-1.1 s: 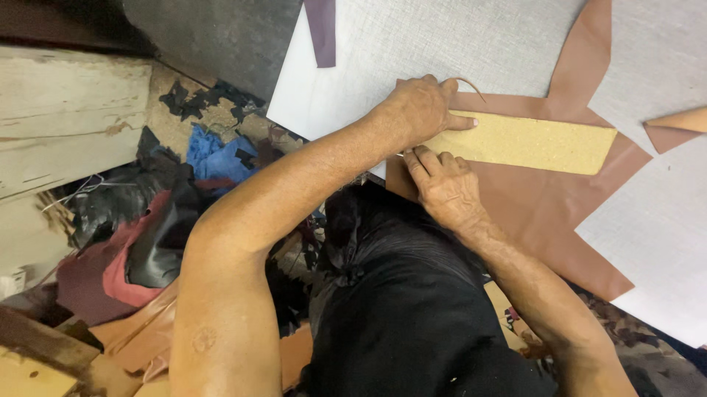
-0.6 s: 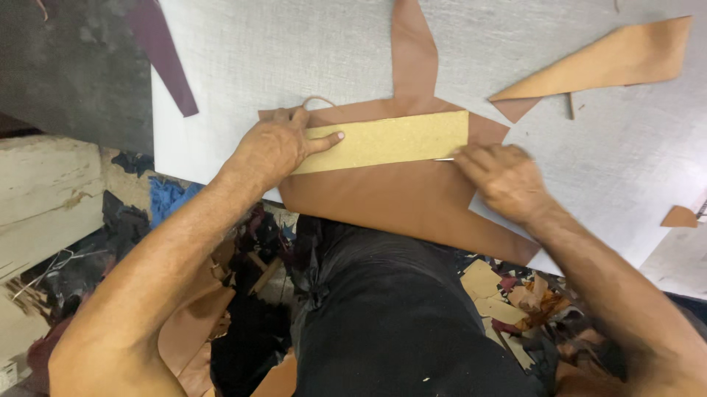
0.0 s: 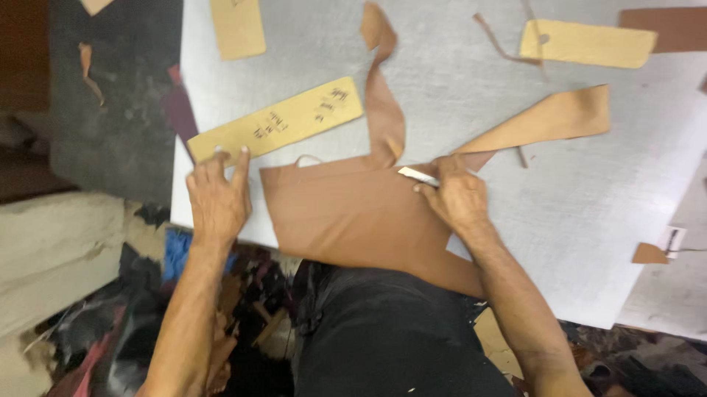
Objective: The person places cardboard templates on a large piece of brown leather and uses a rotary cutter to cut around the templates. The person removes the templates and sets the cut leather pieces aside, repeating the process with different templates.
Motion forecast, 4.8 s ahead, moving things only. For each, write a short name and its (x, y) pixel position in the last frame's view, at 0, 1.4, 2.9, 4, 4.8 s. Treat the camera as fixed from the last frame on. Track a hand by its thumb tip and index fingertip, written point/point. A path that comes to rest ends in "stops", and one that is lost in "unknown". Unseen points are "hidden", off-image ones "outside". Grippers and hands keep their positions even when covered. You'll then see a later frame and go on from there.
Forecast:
metal cutting knife: (420, 176) (474, 226) (345, 186) (532, 185) (355, 203)
large brown leather piece: (359, 218) (399, 239) (352, 241) (386, 242) (422, 246)
brown cut leather strip: hidden hidden (458, 205) (424, 187) (370, 185)
left hand: (243, 183)/(251, 156) (358, 201)/(364, 198) (338, 194)/(318, 175) (352, 181)/(347, 175) (362, 177)/(356, 166)
right hand: (421, 188)/(432, 169) (454, 211)/(460, 190) (376, 196)/(353, 181) (514, 187)/(525, 193) (386, 225)/(367, 200)

